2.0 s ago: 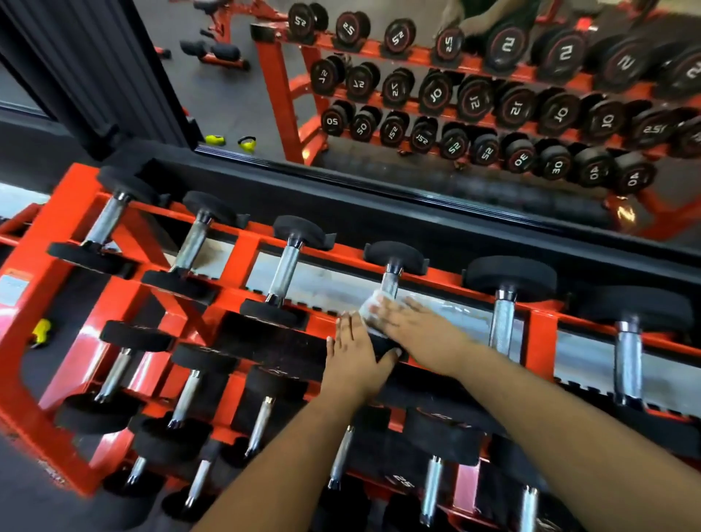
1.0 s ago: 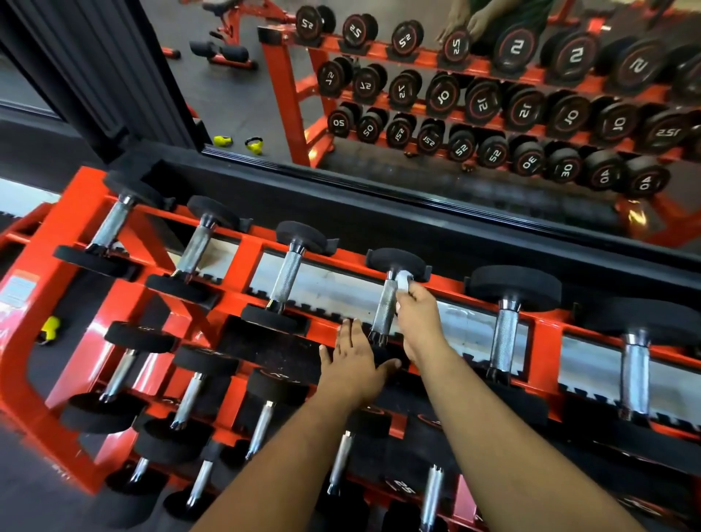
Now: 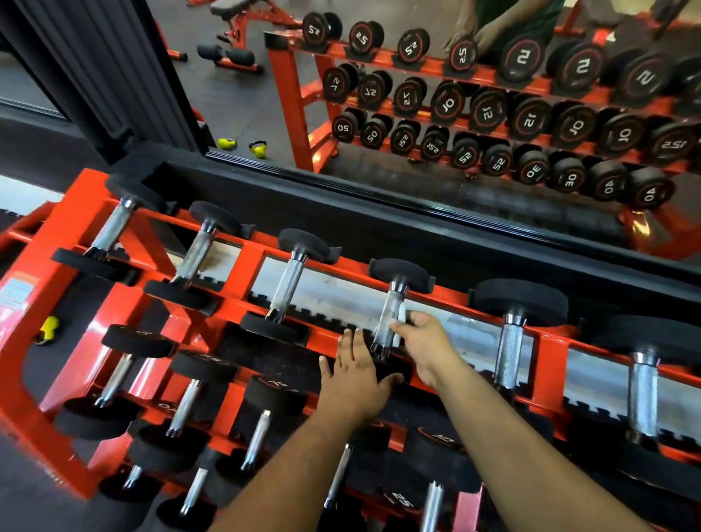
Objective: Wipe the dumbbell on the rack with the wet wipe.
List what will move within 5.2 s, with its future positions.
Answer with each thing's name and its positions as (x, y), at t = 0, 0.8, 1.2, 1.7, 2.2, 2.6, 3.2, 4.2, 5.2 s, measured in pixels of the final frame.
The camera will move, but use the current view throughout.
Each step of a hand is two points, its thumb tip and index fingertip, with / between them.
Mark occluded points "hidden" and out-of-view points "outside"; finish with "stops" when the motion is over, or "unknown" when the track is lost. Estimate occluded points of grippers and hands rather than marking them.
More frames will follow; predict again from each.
white wet wipe: (400, 324) (378, 331) (387, 316) (389, 298) (377, 328) (379, 330) (405, 298) (397, 292) (398, 324)
right hand: (388, 320)/(385, 317) (397, 340)/(369, 330) (416, 331)/(378, 309) (407, 325)/(378, 292) (397, 363)/(366, 346) (400, 357)/(365, 340) (400, 315)/(408, 285) (402, 309)/(400, 281) (400, 337)/(394, 306)

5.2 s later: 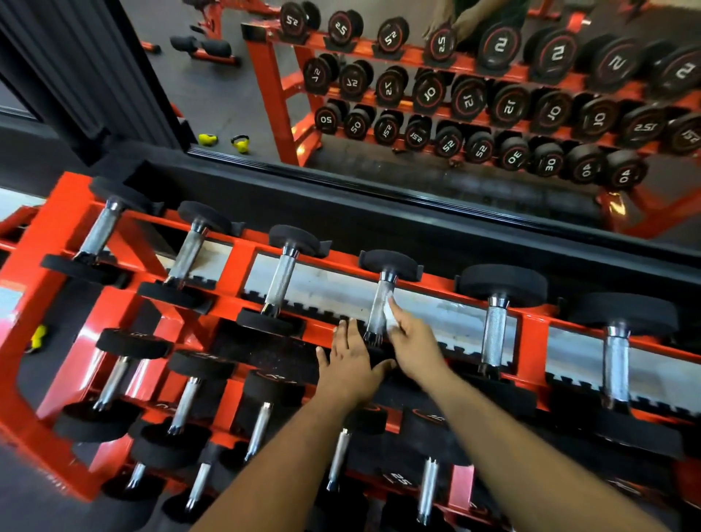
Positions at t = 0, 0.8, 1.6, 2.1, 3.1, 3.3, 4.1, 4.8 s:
white wet wipe: (390, 313) (378, 287) (390, 272) (379, 337) outside outside outside outside
left hand: (390, 356)/(347, 317) (392, 356)/(347, 317) (394, 355)/(348, 317) (394, 358)/(347, 317) outside outside outside outside
right hand: (392, 325)/(385, 295) (373, 271)/(372, 280) (395, 285)/(387, 269) (392, 355)/(371, 336) outside outside outside outside

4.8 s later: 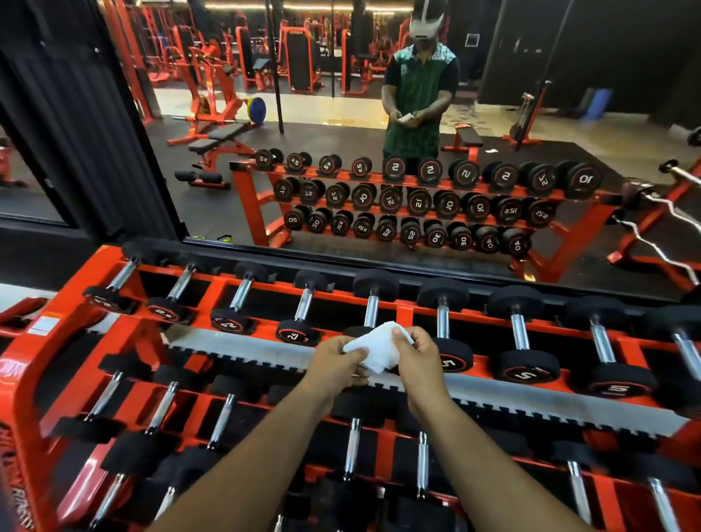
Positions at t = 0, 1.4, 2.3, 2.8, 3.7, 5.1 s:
white wet wipe: (379, 346) (408, 342) (362, 335) (369, 339) (365, 322) (370, 295)
left hand: (367, 349)/(366, 348) (411, 335)/(395, 312) (354, 335)/(356, 333) (362, 342)/(359, 329) (384, 330)/(350, 315) (387, 337)/(352, 317)
right hand: (397, 331)/(391, 335) (417, 324)/(416, 334) (360, 325)/(365, 306) (371, 332)/(366, 325) (381, 331)/(363, 326) (376, 310)/(360, 298)

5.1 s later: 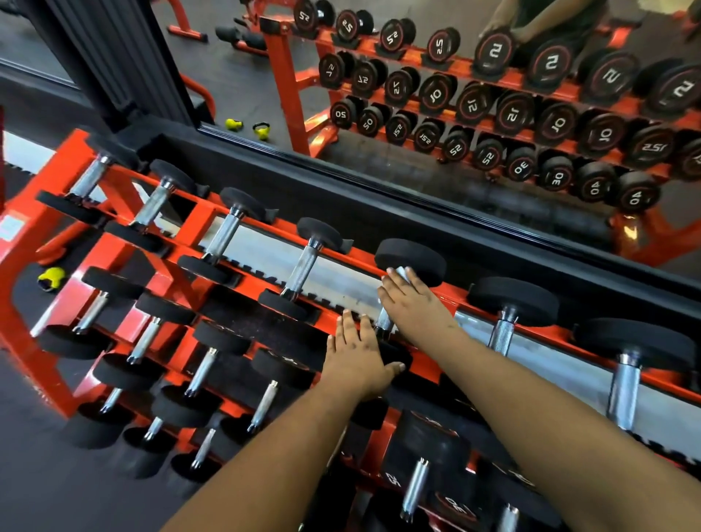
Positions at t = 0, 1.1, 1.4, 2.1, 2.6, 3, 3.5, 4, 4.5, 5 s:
white wet wipe: (394, 279) (381, 304) (397, 327) (397, 325) (403, 304) (396, 292) (403, 298) (388, 297) (387, 318) (407, 308)
right hand: (398, 305)/(379, 279) (403, 315)/(375, 291) (415, 337)/(389, 321) (394, 328)/(382, 323) (390, 284)/(390, 284) (394, 274)/(390, 279) (392, 271)/(389, 279) (382, 280)/(381, 289) (383, 311)/(380, 316) (410, 309)/(401, 302)

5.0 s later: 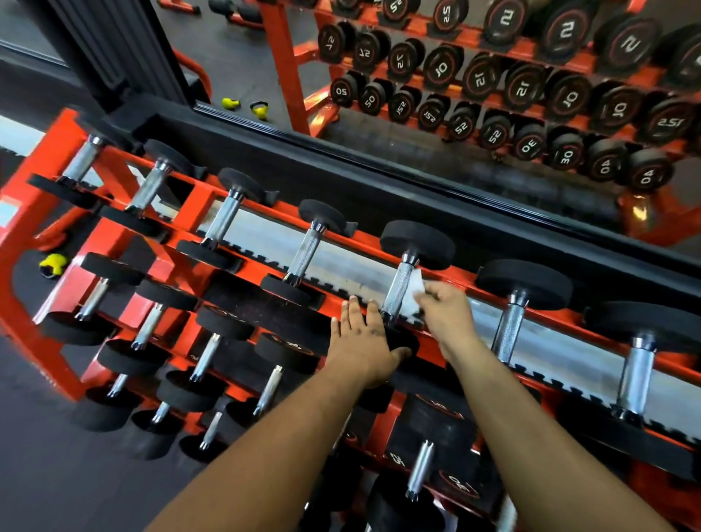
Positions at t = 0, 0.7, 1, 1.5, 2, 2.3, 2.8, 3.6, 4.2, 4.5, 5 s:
white wet wipe: (413, 293) (385, 302) (386, 293) (386, 297) (423, 281) (402, 319) (407, 313) (493, 316) (495, 348) (511, 313) (501, 352)
left hand: (407, 343)/(366, 295) (408, 345)/(367, 294) (406, 344)/(366, 294) (410, 343)/(370, 291) (410, 344)/(370, 292) (409, 344)/(368, 294) (409, 344)/(368, 293) (470, 371)/(422, 321) (536, 394)/(468, 338) stops
right hand: (417, 294)/(407, 287) (401, 320)/(372, 306) (403, 316)/(374, 293) (404, 322)/(379, 304) (425, 292)/(414, 282) (390, 311)/(383, 311) (404, 315)/(399, 324) (517, 341)/(492, 311) (520, 366)/(490, 333) (524, 341)/(495, 310) (528, 371)/(491, 352)

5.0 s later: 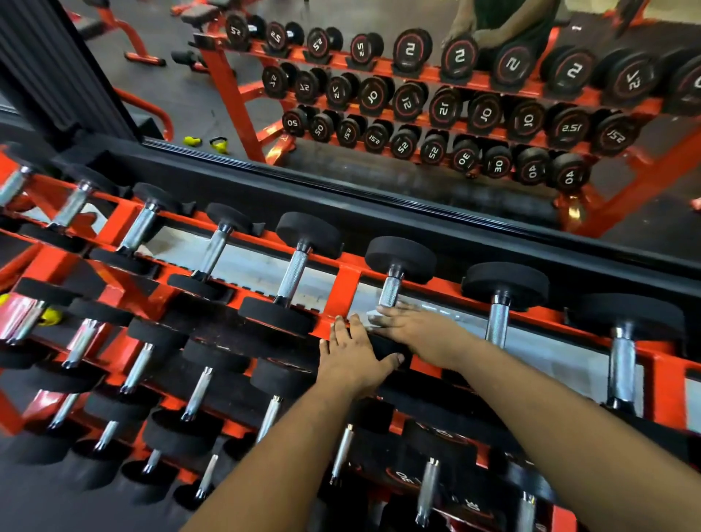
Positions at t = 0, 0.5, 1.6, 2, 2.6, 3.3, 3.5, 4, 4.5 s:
white wet wipe: (376, 318) (391, 286) (398, 312) (397, 295) (381, 292) (379, 323) (400, 312) (385, 277) (378, 305)
right hand: (400, 333)/(367, 319) (388, 302)/(391, 275) (380, 276)/(383, 281) (379, 269)/(379, 277) (376, 273)/(371, 284) (373, 314)/(371, 323) (403, 308)/(392, 305) (398, 303)/(380, 278) (393, 326)/(364, 311)

